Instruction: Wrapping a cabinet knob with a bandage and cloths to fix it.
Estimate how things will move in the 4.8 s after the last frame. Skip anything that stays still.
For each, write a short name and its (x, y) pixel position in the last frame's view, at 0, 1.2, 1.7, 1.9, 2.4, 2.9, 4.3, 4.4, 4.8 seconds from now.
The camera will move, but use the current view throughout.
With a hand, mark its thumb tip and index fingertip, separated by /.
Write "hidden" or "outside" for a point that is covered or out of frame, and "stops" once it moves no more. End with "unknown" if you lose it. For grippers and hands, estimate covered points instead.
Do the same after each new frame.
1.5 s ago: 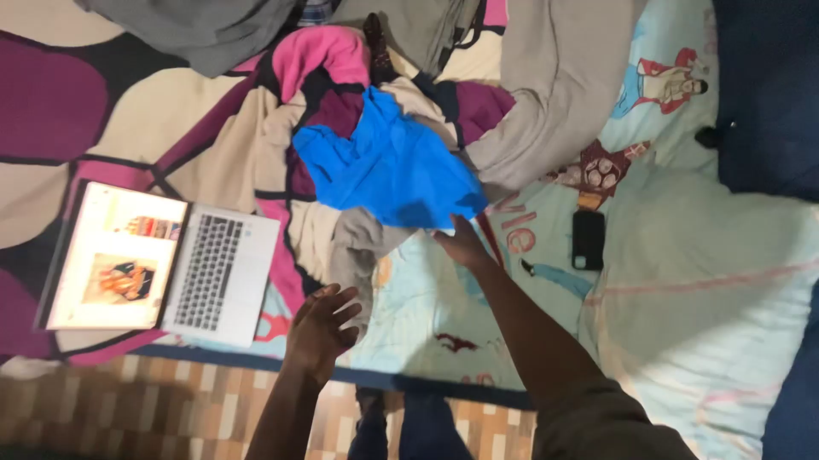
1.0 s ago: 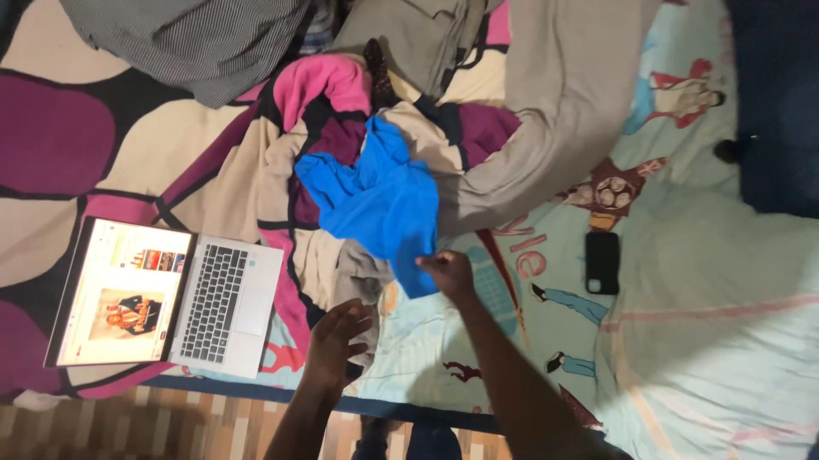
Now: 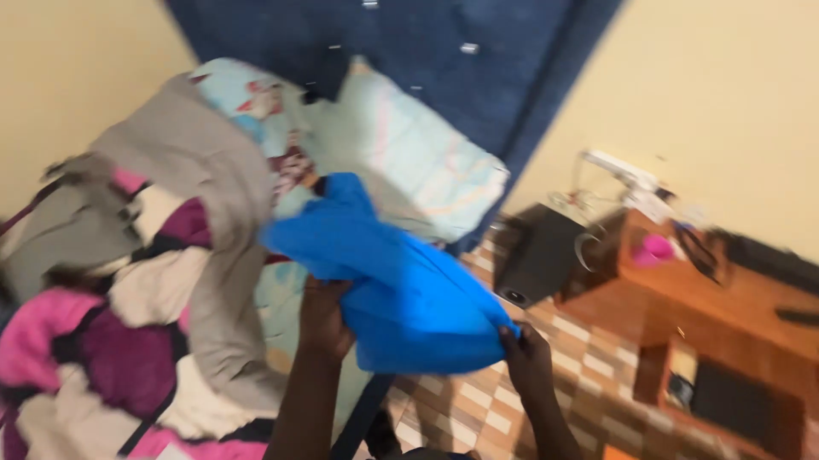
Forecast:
blue fabric bag: (397, 287) (566, 320) (543, 327) (584, 347) (565, 319) outside outside outside outside
left hand: (356, 283)/(358, 255) (534, 320)/(543, 322) (465, 320)/(468, 327) (434, 313)/(433, 322) (467, 258)/(478, 249) (541, 307)/(529, 277) outside outside outside
right hand: (504, 328)/(500, 326) (497, 325)/(491, 307) (736, 351)/(711, 332) outside (791, 432)/(810, 432) outside outside outside outside

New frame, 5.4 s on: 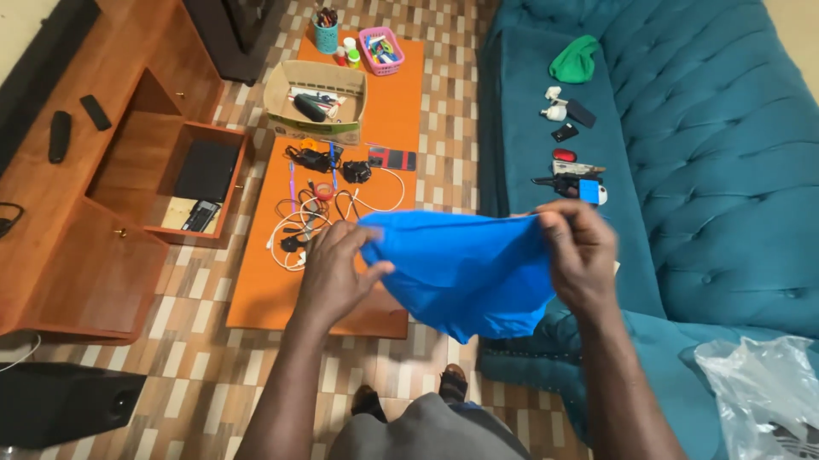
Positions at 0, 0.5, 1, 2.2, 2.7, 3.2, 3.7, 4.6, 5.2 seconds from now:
blue fabric bag: (463, 271) (507, 244) (493, 252) (425, 239) (404, 262) (448, 262) (506, 234) (551, 83) (517, 42)
left hand: (396, 271)/(374, 231) (427, 187)/(432, 195) (413, 196)/(419, 180) (361, 236)/(350, 204) (359, 307)/(358, 270) (373, 249)/(332, 192) (450, 226)/(435, 179) (485, 78)/(476, 63) outside
right hand: (545, 217)/(539, 216) (592, 204)/(588, 201) (606, 218)/(606, 210) (539, 253)/(523, 251) (480, 308)/(482, 259) (518, 262)/(542, 204) (590, 216)/(593, 192) (614, 97)/(616, 64) (563, 28)/(559, 30)

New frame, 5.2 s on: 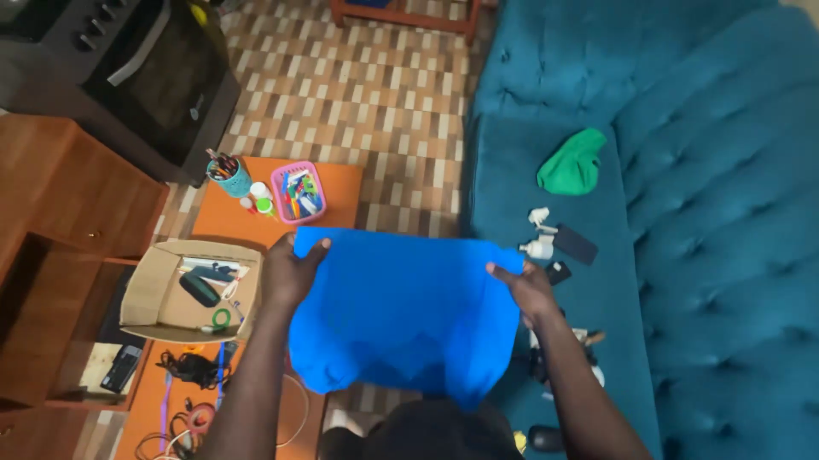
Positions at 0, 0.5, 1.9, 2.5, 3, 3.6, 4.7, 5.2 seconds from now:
blue fabric bag: (403, 313) (449, 43) outside outside outside outside outside outside
left hand: (323, 236)/(312, 236) (413, 80)/(419, 67) outside outside outside outside outside outside
right hand: (490, 268)/(487, 261) (416, 141)/(413, 98) outside outside outside outside outside outside

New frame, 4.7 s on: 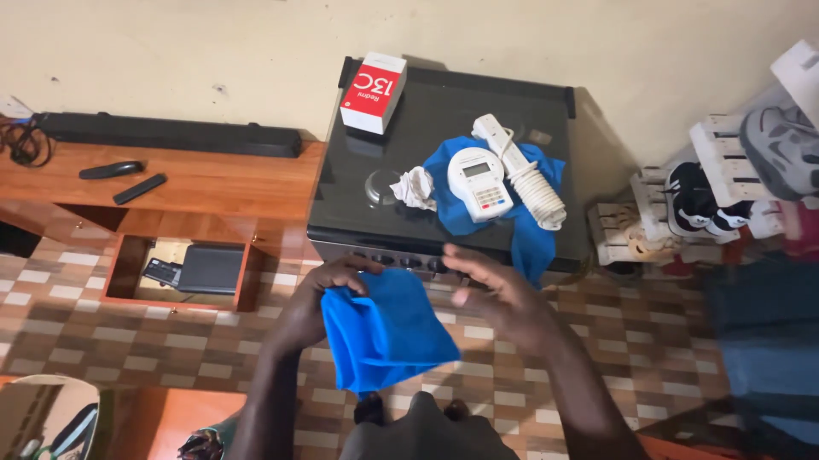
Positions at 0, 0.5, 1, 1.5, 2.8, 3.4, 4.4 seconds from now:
blue fabric bag: (384, 330) (419, 289) (395, 263) (436, 272) (391, 286) (616, 369) outside
left hand: (368, 305)/(365, 298) (351, 284)/(374, 261) (372, 274)/(378, 229) (332, 309)/(357, 247) (384, 285)/(390, 263) (593, 360)/(608, 347) outside
right hand: (456, 306)/(441, 267) (446, 276)/(430, 250) (393, 335)/(389, 264) (444, 289)/(453, 247) (415, 314)/(427, 263) (653, 338)/(673, 327) outside

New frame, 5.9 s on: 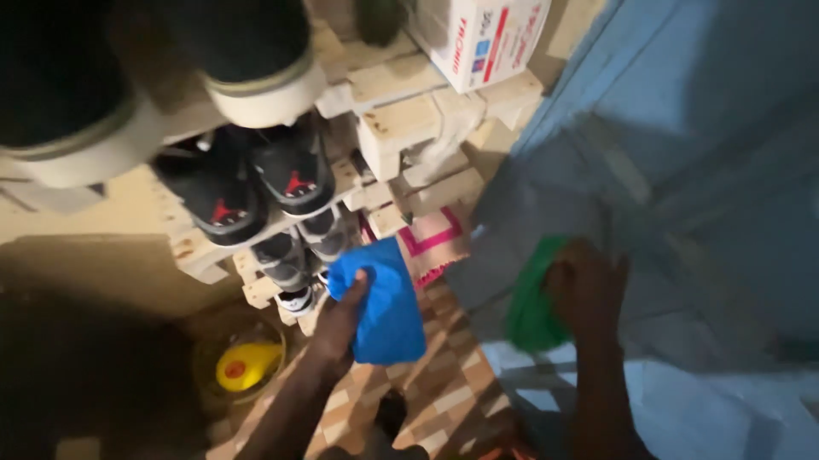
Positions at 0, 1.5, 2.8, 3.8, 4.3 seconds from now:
blue fabric bag: (381, 304) outside outside outside outside
green fabric bag: (537, 296) outside outside outside outside
left hand: (359, 282)/(368, 276) outside outside outside outside
right hand: (556, 269)/(558, 269) outside outside outside outside

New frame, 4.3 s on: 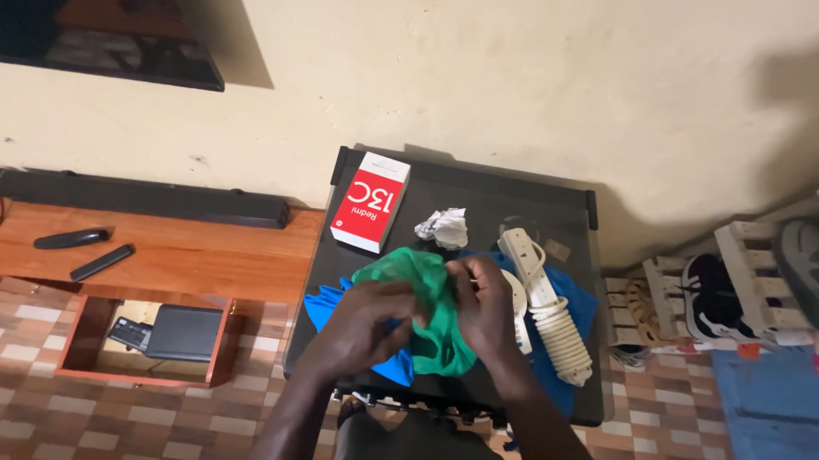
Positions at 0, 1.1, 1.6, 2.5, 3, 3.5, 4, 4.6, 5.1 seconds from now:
blue fabric bag: (335, 313) (277, 322) (352, 322) (366, 349) (536, 325) (380, 356) (439, 331) (413, 321) (383, 308)
green fabric bag: (420, 304) (431, 317) (424, 317) (412, 290) (378, 312) (381, 272) (374, 292) (369, 288) (298, 284)
left hand: (408, 328)/(418, 320) (350, 275)/(346, 267) (351, 267)/(344, 262) (301, 258)/(337, 262) (298, 266)/(296, 265) (292, 275)/(326, 303) (337, 324)/(363, 359) (455, 314)/(449, 359) (181, 257)/(220, 259)
right hand: (452, 268)/(453, 272) (501, 306)/(499, 299) (482, 308)/(483, 296) (370, 408)/(400, 348) (538, 253)/(502, 266) (356, 296)/(335, 289) (436, 291)/(423, 278) (382, 297)/(381, 260) (384, 336)/(364, 241)

